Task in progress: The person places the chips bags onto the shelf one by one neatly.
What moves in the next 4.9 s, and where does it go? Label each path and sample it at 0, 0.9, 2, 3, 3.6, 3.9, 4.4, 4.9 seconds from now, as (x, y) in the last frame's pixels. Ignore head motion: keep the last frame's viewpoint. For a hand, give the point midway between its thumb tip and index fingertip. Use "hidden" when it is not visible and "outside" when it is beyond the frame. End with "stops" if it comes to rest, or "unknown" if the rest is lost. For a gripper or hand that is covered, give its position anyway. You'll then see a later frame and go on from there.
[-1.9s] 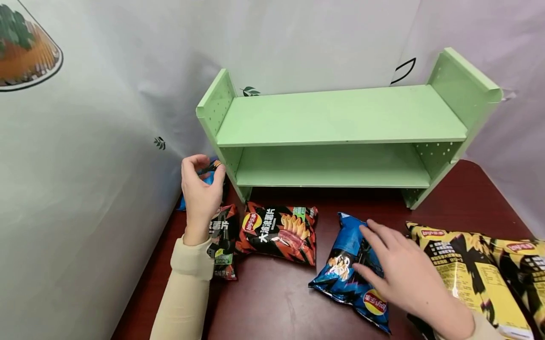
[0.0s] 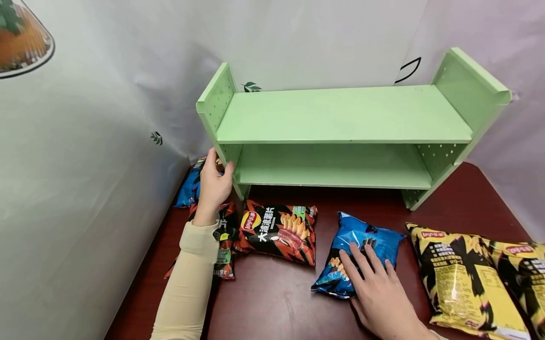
blue Lay's chips bag: (358, 261) (371, 253) (387, 252) (377, 241) (376, 242) (377, 242) (375, 242) (372, 242)
right hand: (343, 279) (373, 265) (399, 236) (400, 206) (375, 261) (370, 264) (363, 266) (361, 277)

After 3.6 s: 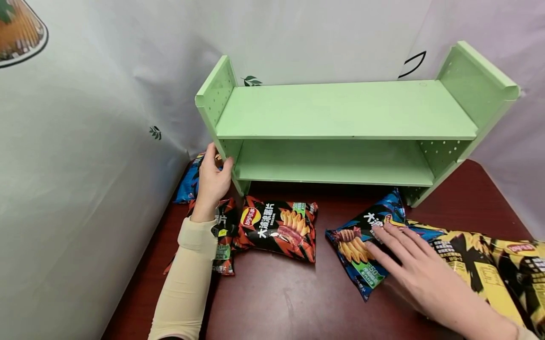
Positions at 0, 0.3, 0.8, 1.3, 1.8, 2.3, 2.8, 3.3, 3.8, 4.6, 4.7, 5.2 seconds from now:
blue Lay's chips bag: (377, 240) (378, 240) (375, 239) (372, 240) (371, 239) (370, 240) (370, 238) (367, 236) (363, 236) (361, 234) stops
right hand: (376, 259) (370, 262) (363, 264) (361, 275) (385, 281) (386, 258) (386, 251) (382, 246) (381, 243) (342, 260) (342, 258) (346, 254)

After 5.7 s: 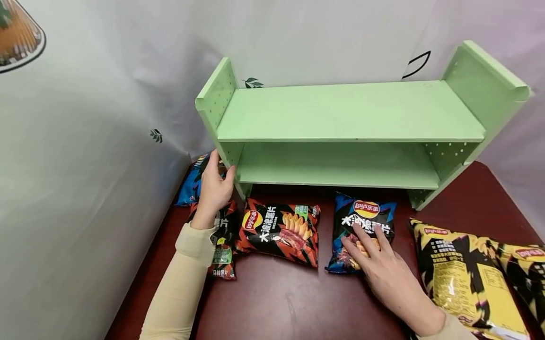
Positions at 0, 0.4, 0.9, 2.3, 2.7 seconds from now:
blue Lay's chips bag: (363, 234) (362, 236) (362, 242) hidden (435, 96)
right hand: (354, 251) (358, 254) (360, 260) unknown

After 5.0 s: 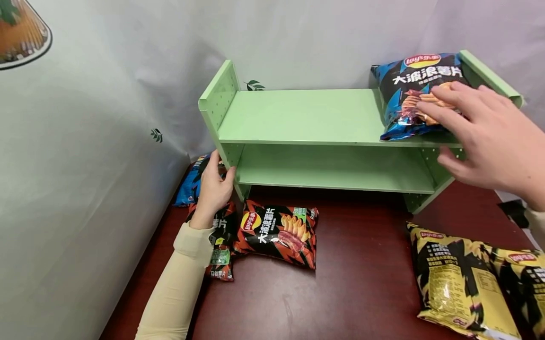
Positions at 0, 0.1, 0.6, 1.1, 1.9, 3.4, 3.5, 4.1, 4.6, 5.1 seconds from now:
yellow Lay's chips bag: (460, 280) (460, 280) (460, 280) (460, 280) (455, 275) (421, 261) (411, 259) (374, 253) (367, 254) (367, 256)

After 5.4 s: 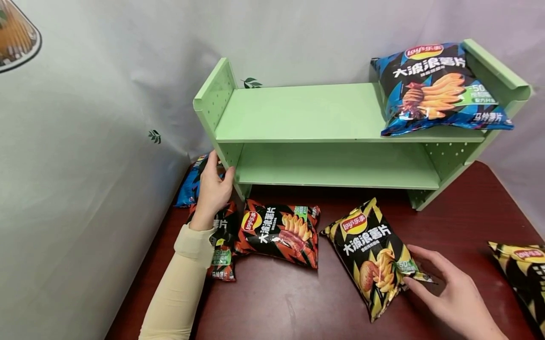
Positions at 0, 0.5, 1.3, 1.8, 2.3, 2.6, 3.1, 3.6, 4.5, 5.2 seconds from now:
yellow Lay's chips bag: (370, 257) (369, 257) (370, 257) (368, 255) (368, 253) (371, 253) (372, 255) (372, 255) (368, 214) (340, 131)
right hand: (404, 268) (386, 284) (372, 291) (369, 277) (369, 278) (373, 274) (378, 274) (383, 278) (398, 233) (362, 137)

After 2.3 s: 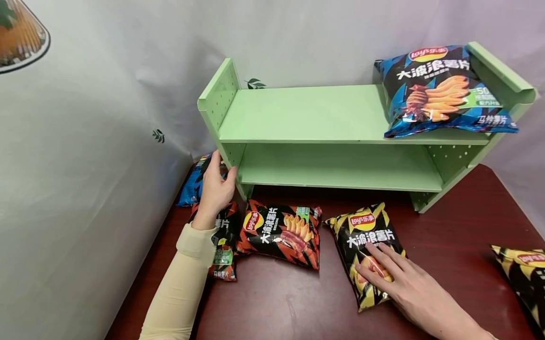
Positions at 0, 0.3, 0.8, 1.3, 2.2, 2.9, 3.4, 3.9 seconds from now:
yellow Lay's chips bag: (370, 254) (373, 254) (374, 256) (374, 257) (371, 215) (344, 132) (336, 94) hidden
right hand: (371, 279) (375, 276) (380, 275) (385, 280) (401, 234) (366, 138) (332, 101) unknown

